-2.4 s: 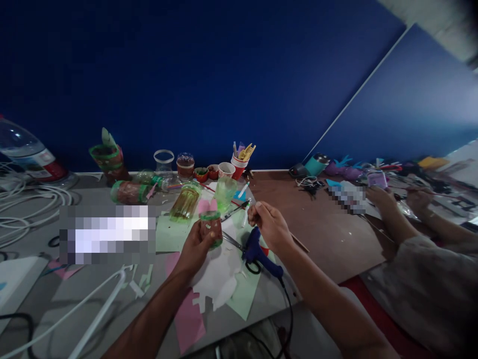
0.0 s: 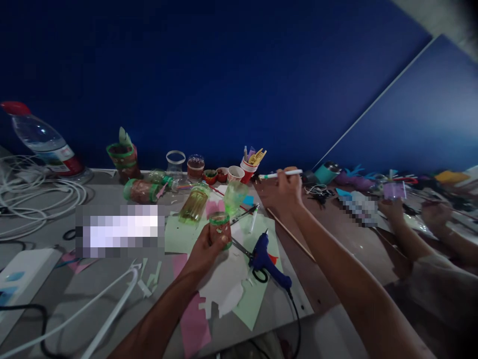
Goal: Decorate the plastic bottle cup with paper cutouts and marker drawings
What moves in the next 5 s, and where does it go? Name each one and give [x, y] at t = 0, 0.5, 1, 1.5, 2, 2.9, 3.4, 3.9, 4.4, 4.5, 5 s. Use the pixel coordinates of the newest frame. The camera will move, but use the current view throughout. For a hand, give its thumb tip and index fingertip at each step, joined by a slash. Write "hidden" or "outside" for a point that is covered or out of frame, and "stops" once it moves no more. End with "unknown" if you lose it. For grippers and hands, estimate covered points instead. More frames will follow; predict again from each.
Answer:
white marker with teal band: [280, 175] [276, 251] [264, 251] [266, 253] [268, 247] [272, 251] [238, 264] stops
white marker with light green band: [252, 221] [252, 221] [252, 221] [252, 221] [252, 221] [252, 221] [252, 221] [252, 221] [259, 221] [268, 215] [257, 213]
left hand: [227, 235]/[225, 226] [229, 234]/[227, 228] [231, 235]/[226, 233] [229, 236]/[226, 231] [232, 237]/[228, 230] [233, 238]/[228, 231] [226, 232]/[222, 231] [230, 237]/[224, 229] [224, 239]/[220, 224] [223, 238]/[218, 222] [223, 236]/[214, 219]
right hand: [279, 173]/[274, 173] [262, 244]/[254, 243] [249, 246]/[241, 240] [251, 249]/[243, 246] [253, 243]/[245, 241] [257, 246]/[248, 240] [242, 263]/[230, 251] [257, 226]/[252, 221] [263, 218]/[254, 217] [270, 213]/[261, 210] [283, 199]/[273, 203]

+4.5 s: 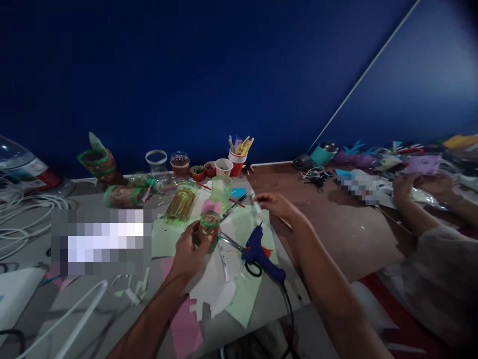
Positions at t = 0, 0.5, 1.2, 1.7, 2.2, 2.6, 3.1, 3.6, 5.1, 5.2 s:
brown plastic bottle cup with green trim and pink cutout: [209, 226] [206, 226] [200, 232] [201, 235] stops
white marker with light green band: [256, 207] [246, 206] [246, 206] [246, 206] [246, 206] [246, 206] [246, 206] [259, 190] [239, 244] [239, 246]
blue hot glue gun: [259, 255] [259, 255] [259, 255] [259, 253] [288, 224] [286, 221] stops
left hand: [210, 237]/[205, 221] [210, 235]/[201, 219] [204, 235]/[192, 214] [203, 239]/[188, 216] [202, 237]/[189, 216] [202, 237]/[188, 216] [203, 240]/[192, 218] [190, 239]/[176, 221] [230, 260]/[238, 270] [231, 261]/[240, 268]
right hand: [260, 205]/[251, 203] [270, 189]/[261, 195] [297, 178]/[269, 189] [268, 275]/[268, 245] [296, 245]/[295, 222] [294, 237]/[291, 220] [258, 208]/[254, 204] [259, 195]/[257, 191] [235, 257]/[225, 271] [234, 258]/[225, 271]

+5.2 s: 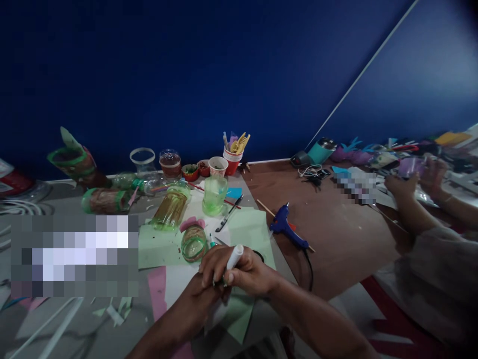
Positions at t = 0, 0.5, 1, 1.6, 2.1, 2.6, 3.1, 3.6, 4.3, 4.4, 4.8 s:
brown plastic bottle cup with green trim and pink cutout: [194, 243] [194, 243] [194, 243] [194, 243] [196, 243] [210, 251] [201, 240] [198, 239] [202, 241] stops
white marker with light green band: [232, 263] [235, 285] [249, 254] [277, 212] [213, 245] [237, 237] [254, 218] [241, 235] [240, 243] [239, 247] [235, 248]
left hand: [225, 276]/[234, 282] [231, 286]/[243, 272] [240, 289]/[247, 276] [227, 317]/[240, 332] [168, 229]/[168, 228] [206, 258]/[214, 239] [197, 241]/[204, 229] [194, 237]/[203, 226] [200, 241]/[205, 228] [201, 241]/[206, 230] [205, 244]/[208, 232]
right hand: [227, 281]/[217, 293] [226, 306]/[229, 306] [244, 270]/[237, 288] [291, 194]/[277, 205] [211, 254]/[197, 255] [222, 236]/[221, 228] [264, 216]/[237, 210] [241, 234]/[231, 234] [227, 241]/[221, 239] [226, 246]/[219, 242] [224, 249]/[216, 246]

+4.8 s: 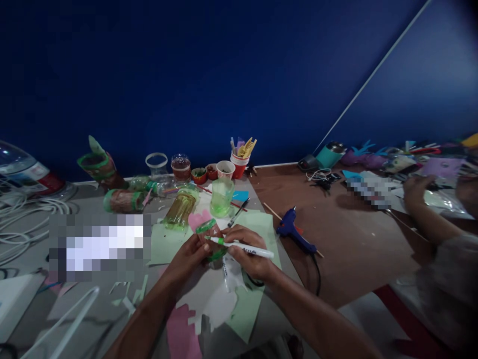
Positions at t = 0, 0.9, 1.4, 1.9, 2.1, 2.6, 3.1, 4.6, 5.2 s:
brown plastic bottle cup with green trim and pink cutout: [211, 241] [212, 240] [212, 239] [212, 240] [212, 241] [212, 241] [211, 239] [221, 248] [207, 235]
white marker with light green band: [241, 246] [247, 240] [246, 240] [247, 239] [247, 238] [247, 238] [250, 233] [251, 242] [256, 242]
left hand: [213, 242]/[216, 232] [211, 241]/[214, 230] [212, 240]/[215, 233] [213, 240]/[215, 231] [211, 241]/[215, 231] [212, 241]/[215, 230] [212, 241]/[214, 230] [220, 256]/[221, 233] [209, 239]/[209, 232]
right hand: [231, 247]/[224, 244] [235, 235]/[229, 236] [234, 237]/[228, 239] [235, 235]/[230, 238] [236, 234]/[231, 236] [236, 233]/[230, 235] [242, 230]/[235, 223] [237, 235]/[229, 225] [248, 240]/[231, 237]

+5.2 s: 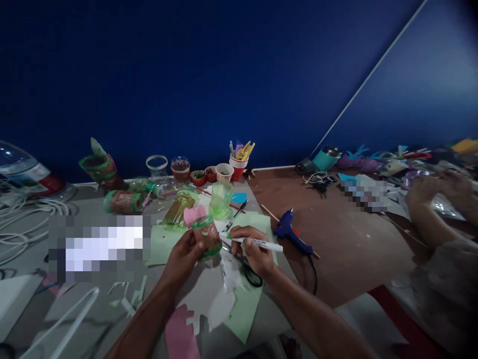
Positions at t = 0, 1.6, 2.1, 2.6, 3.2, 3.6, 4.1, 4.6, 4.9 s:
white marker with light green band: [254, 242] [244, 224] [241, 239] [258, 232] [255, 237] [255, 241] [254, 242] [241, 247] [242, 246]
right hand: [246, 240]/[230, 237] [235, 222]/[231, 208] [227, 234]/[225, 219] [256, 231]/[239, 217] [268, 227]/[244, 240] [263, 233]/[242, 247] [260, 234]/[238, 248] [239, 239]/[226, 256] [234, 238]/[226, 255]

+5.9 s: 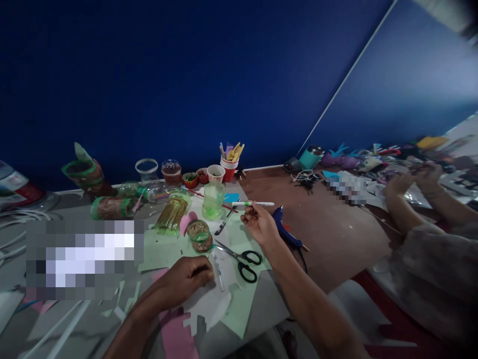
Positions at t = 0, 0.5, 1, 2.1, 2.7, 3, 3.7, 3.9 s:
white marker with light green band: [252, 203] [243, 197] hidden hidden hidden hidden hidden hidden
blue hot glue gun: [285, 229] [285, 229] [285, 229] [296, 222] [282, 214] [254, 239] [221, 238] [219, 240]
thin wooden stick: [303, 246] hidden hidden [285, 215] [225, 267] stops
black pen: [226, 219] [226, 219] [232, 220] [238, 221] stops
left hand: [212, 273]/[211, 284] [195, 251]/[189, 246] [200, 251]/[195, 240] [199, 244]/[196, 230] [204, 248]/[200, 233] [204, 247]/[201, 234] [200, 244]/[191, 234] [200, 243]/[188, 234]
right hand: [251, 201]/[251, 205] [240, 190]/[238, 193] [234, 189]/[234, 188] [295, 218]/[288, 217] [276, 216]/[280, 213] [272, 239]/[253, 234] [226, 261]/[222, 248] [223, 262]/[220, 254]

